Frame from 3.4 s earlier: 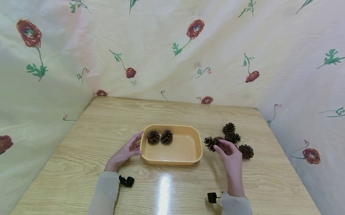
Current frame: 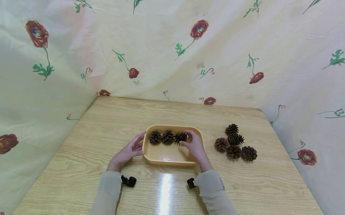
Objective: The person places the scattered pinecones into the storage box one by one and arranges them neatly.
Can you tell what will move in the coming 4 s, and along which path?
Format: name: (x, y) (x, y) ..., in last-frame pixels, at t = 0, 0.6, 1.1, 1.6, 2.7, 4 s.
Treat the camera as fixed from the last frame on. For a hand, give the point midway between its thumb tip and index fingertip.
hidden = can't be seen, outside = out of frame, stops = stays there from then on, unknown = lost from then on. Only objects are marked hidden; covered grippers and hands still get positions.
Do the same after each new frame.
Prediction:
right hand: (190, 136) (197, 135) (205, 138) (213, 140) (229, 144) (256, 146)

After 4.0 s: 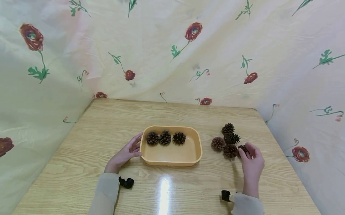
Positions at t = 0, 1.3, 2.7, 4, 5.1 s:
large open pinecone: (245, 152) (245, 152) (249, 149) (211, 136) (194, 138)
right hand: (251, 145) (259, 149) (261, 146) (219, 136) (201, 138)

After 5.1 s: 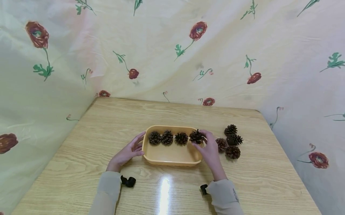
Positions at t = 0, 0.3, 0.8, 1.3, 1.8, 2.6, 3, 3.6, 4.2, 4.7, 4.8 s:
right hand: (204, 138) (203, 139) (202, 140) (203, 139) (205, 137) (208, 138) (214, 139) (225, 142) (239, 147) (243, 152) (242, 153)

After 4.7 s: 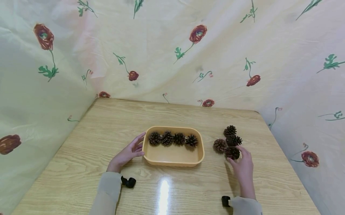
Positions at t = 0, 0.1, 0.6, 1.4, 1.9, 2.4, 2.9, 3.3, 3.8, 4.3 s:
dark brown round pinecone: (232, 153) (232, 153) (233, 153) (234, 155) (235, 156) (235, 156) (235, 156) (232, 153) (225, 148) (216, 146)
right hand: (241, 153) (241, 153) (242, 153) (243, 152) (243, 151) (244, 152) (244, 152) (240, 150) (235, 145) (224, 144)

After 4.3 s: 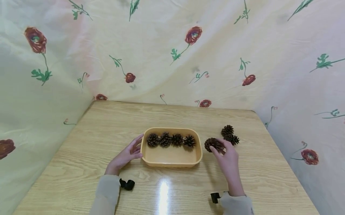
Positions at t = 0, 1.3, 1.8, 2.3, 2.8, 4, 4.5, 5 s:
dark brown round pinecone: (213, 145) (183, 146) (170, 149) (159, 153) (154, 155) (151, 156) stops
right hand: (222, 144) (191, 144) (178, 147) (167, 151) (162, 152) (161, 152) (166, 150) (174, 148)

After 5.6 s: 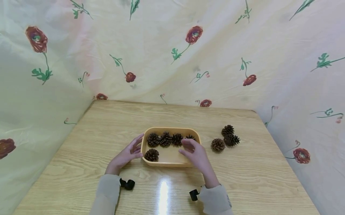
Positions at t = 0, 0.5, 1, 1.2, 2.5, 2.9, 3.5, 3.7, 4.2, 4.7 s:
right hand: (189, 146) (199, 145) (209, 143) (213, 143) (228, 144) (227, 143) (227, 144) (228, 143) (229, 141) (226, 139)

